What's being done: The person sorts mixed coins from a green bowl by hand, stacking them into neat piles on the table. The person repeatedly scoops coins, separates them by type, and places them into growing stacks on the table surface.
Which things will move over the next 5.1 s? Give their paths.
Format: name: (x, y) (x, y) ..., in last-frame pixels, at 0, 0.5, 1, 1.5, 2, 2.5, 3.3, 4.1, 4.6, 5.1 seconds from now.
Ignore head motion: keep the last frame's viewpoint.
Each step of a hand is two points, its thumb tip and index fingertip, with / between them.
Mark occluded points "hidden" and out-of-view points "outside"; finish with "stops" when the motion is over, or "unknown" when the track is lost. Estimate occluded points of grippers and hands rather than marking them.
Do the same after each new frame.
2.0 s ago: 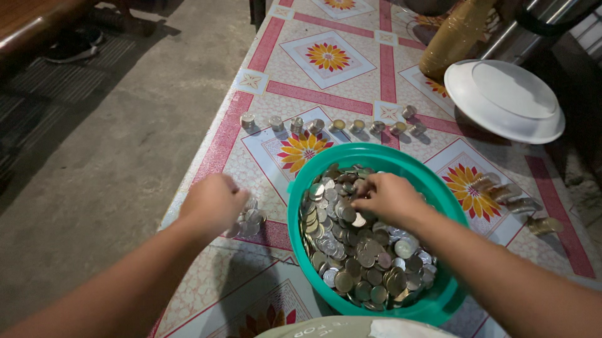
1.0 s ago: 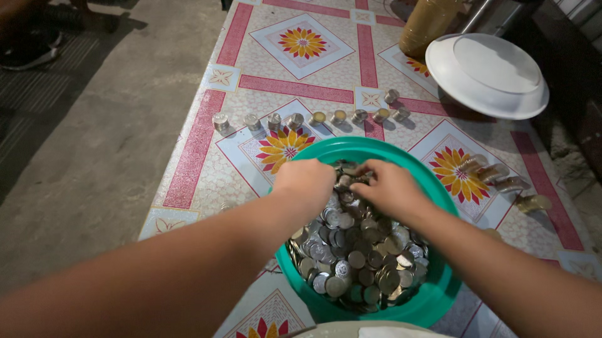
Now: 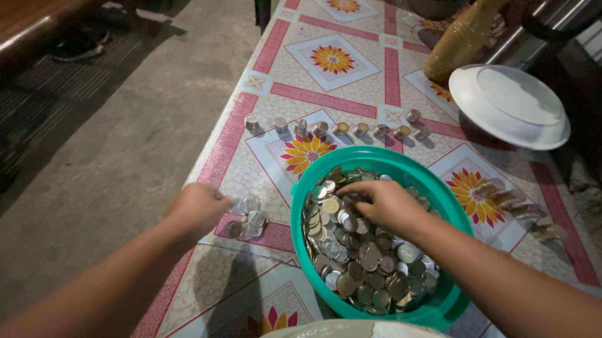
silver coin: hidden hidden hidden hidden hidden (360, 174) (362, 186) hidden hidden hidden
left hand: (233, 204)/(222, 209) (228, 201)/(216, 207) (309, 177)/(304, 173) (272, 188)/(265, 193) (255, 211)/(247, 213) (337, 160)/(340, 178) (344, 154)/(376, 163) (257, 200)/(255, 203) (259, 206)/(254, 184) (312, 188)/(328, 181)
right hand: (356, 208)/(340, 193) (352, 216)/(342, 194) (363, 202)/(365, 196) (332, 184)/(333, 181) (321, 195)/(330, 188) (373, 170)/(380, 180) (415, 190)/(395, 195) (438, 204)/(430, 213) (427, 218)/(418, 215) (426, 240)/(420, 238)

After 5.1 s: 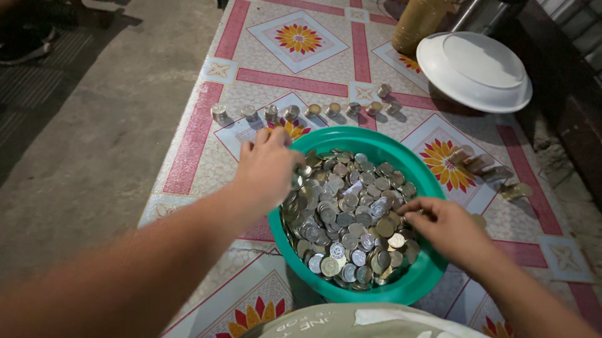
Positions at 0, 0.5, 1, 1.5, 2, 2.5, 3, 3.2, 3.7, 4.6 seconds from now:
left hand: (287, 178)/(303, 169) (298, 185)/(300, 171) (340, 179)/(337, 185) (320, 184)/(324, 185) (300, 156)/(309, 163) (293, 176)/(294, 175) (304, 169)/(293, 164) (254, 150)/(233, 159) (207, 217)/(194, 217) (307, 183)/(313, 177)
right hand: (405, 218)/(400, 217) (442, 203)/(432, 201) (399, 217)/(404, 200) (418, 195)/(414, 197) (340, 208)/(339, 197) (362, 206)/(366, 214) (423, 192)/(412, 202) (389, 194)/(383, 197) (337, 198)/(328, 183) (399, 196)/(392, 203)

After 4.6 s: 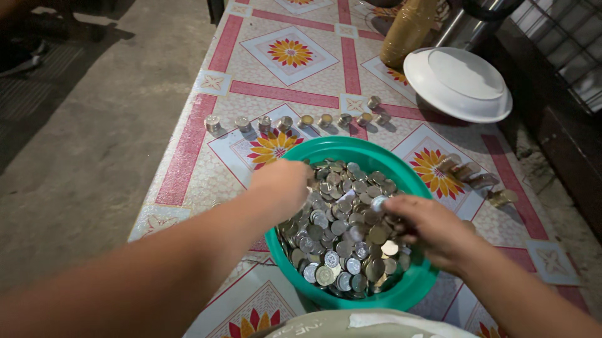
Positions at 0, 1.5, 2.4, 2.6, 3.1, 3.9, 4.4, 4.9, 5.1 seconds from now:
small stack of silver coins: hidden hidden (306, 193) (328, 212) (333, 222) (342, 240) (322, 261) hidden hidden
silver coin: hidden hidden hidden hidden hidden hidden (376, 222) (331, 222) (254, 198)
left hand: (300, 192)/(305, 185) (220, 189)/(213, 191) (309, 175)/(329, 179) (331, 192)/(344, 197) (336, 201)/(362, 199) (332, 224)/(347, 230) (340, 230)/(342, 238) (321, 223)/(320, 229) (247, 203)/(243, 207)
right hand: (389, 203)/(383, 210) (304, 187)/(314, 183) (369, 182)/(362, 179) (353, 208)/(343, 203) (338, 232)/(327, 216) (399, 222)/(402, 210) (384, 216)/(378, 213) (365, 216)/(356, 216) (404, 214)/(403, 208)

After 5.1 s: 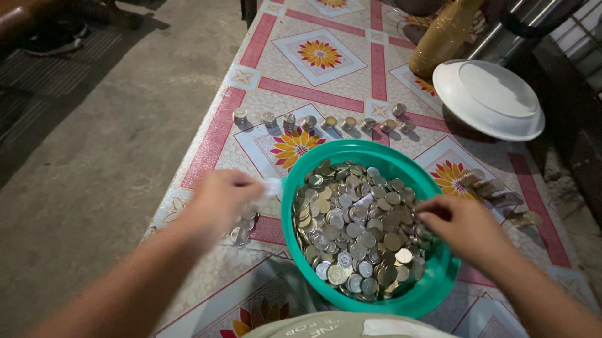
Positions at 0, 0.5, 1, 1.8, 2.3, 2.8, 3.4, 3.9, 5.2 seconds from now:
silver coin: (272, 187) (224, 210) hidden hidden hidden hidden hidden hidden hidden
gold coin: hidden hidden hidden (403, 209) (408, 207) (495, 221) (487, 241) stops
left hand: (264, 190)/(260, 195) (217, 211)/(209, 214) (280, 173)/(279, 180) (333, 220)/(325, 225) (333, 221)/(323, 222) (329, 219)/(321, 218) (331, 221)/(323, 221) (369, 211)/(364, 222) (250, 182)/(242, 183)
right hand: (419, 217)/(419, 211) (394, 216)/(393, 210) (379, 226)/(381, 216) (409, 205)/(403, 202) (413, 202)/(405, 208) (503, 217)/(500, 226) (494, 225)/(495, 233) (360, 190)/(350, 198) (384, 245)/(393, 233)

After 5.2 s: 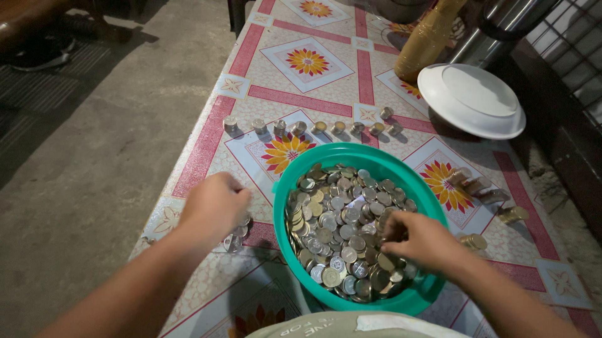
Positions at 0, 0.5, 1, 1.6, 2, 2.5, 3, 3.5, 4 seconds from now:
small stack of silver coins: hidden hidden hidden (240, 197) (273, 205) hidden hidden hidden hidden
silver coin: hidden (350, 204) (221, 217) hidden hidden hidden hidden hidden hidden
left hand: (247, 191)/(240, 192) (343, 212)/(334, 215) (216, 221)/(209, 224) (243, 180)/(257, 187) (293, 191)/(291, 198) (318, 229)/(315, 225) (318, 225)/(314, 225) (318, 228)/(315, 227) (373, 207)/(359, 210)
right hand: (380, 249)/(389, 237) (370, 204)/(366, 203) (392, 253)/(390, 246) (329, 215)/(318, 198) (352, 232)/(344, 222) (396, 210)/(394, 194) (379, 214)/(381, 198) (381, 202)/(384, 200) (385, 203)/(379, 210)

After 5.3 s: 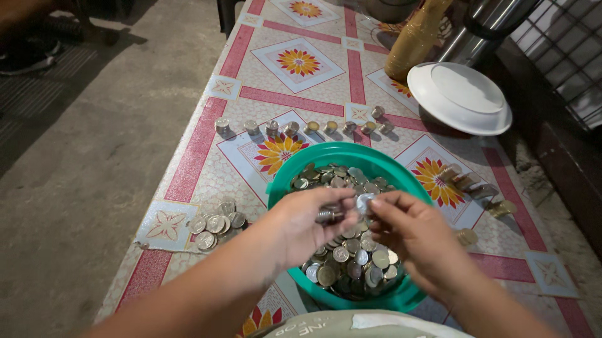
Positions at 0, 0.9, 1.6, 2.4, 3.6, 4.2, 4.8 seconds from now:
small stack of silver coins: (327, 215) hidden (266, 191) hidden hidden hidden hidden
silver coin: (365, 203) (226, 211) hidden hidden hidden hidden hidden
left hand: (341, 191)/(351, 194) (231, 210)/(218, 214) (274, 175)/(277, 183) (313, 220)/(310, 219) (318, 226)/(312, 222) (321, 228)/(313, 226) (320, 228)/(314, 228)
right hand: (380, 205)/(377, 205) (395, 250)/(400, 220) (366, 229)/(366, 210) (378, 262)/(376, 252) (384, 242)/(385, 227) (383, 185)/(381, 200) (342, 205)/(350, 205)

